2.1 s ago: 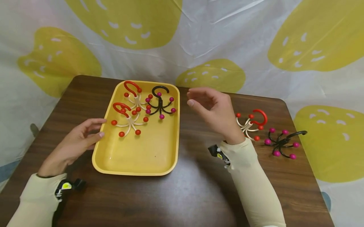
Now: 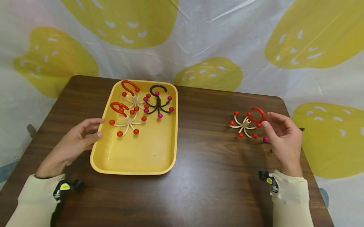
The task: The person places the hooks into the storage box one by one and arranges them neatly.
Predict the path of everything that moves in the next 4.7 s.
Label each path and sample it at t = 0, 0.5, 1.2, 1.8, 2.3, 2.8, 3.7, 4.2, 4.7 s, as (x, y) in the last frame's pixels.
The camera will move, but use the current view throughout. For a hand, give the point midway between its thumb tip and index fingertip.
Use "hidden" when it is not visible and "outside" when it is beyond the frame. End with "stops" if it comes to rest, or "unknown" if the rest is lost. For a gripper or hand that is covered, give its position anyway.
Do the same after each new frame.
red and cream claw hook: (246, 124) (246, 124) (245, 123) (244, 123) (244, 123) (242, 122) (227, 120) (215, 119) (196, 115)
right hand: (264, 118) (260, 115) (256, 114) (258, 112) (260, 111) (259, 110) (248, 105) (235, 103) (216, 99)

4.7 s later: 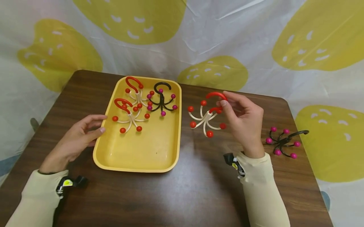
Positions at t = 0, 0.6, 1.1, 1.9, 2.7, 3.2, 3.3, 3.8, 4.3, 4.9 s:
red and cream claw hook: (208, 116) (191, 118) (178, 118) (160, 119) (157, 121) stops
right hand: (222, 98) (203, 99) (187, 98) (166, 100) (162, 105) (163, 108) (162, 108) (163, 109) (165, 107) (174, 103)

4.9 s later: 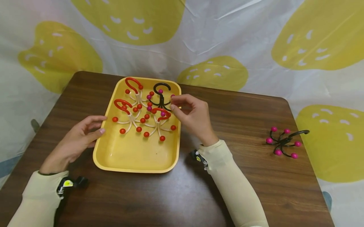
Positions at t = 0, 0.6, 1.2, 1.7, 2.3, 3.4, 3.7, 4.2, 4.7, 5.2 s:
right hand: (174, 103) (188, 101) (210, 100) (228, 103) (255, 105) (297, 123) (301, 126) (301, 128) (295, 128) (297, 128)

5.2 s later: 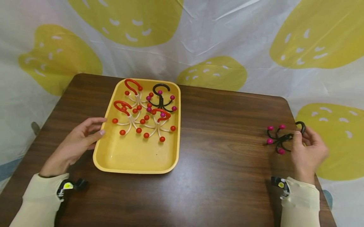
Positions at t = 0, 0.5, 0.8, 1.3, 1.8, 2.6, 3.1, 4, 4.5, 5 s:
black claw hook with pink balls: (283, 139) (282, 139) (282, 138) (279, 135) (272, 131) (248, 124) (231, 122) (204, 128) (184, 131) (165, 135)
right hand: (296, 127) (298, 126) (298, 125) (299, 122) (296, 116) (270, 106) (254, 103) (218, 108) (193, 113) (170, 118)

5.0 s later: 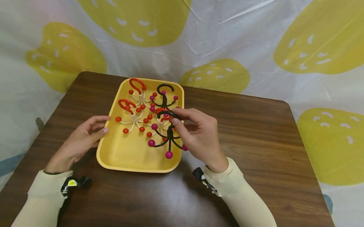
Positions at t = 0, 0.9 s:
black claw hook with pink balls: (170, 133) (146, 135)
right hand: (174, 117) (148, 121)

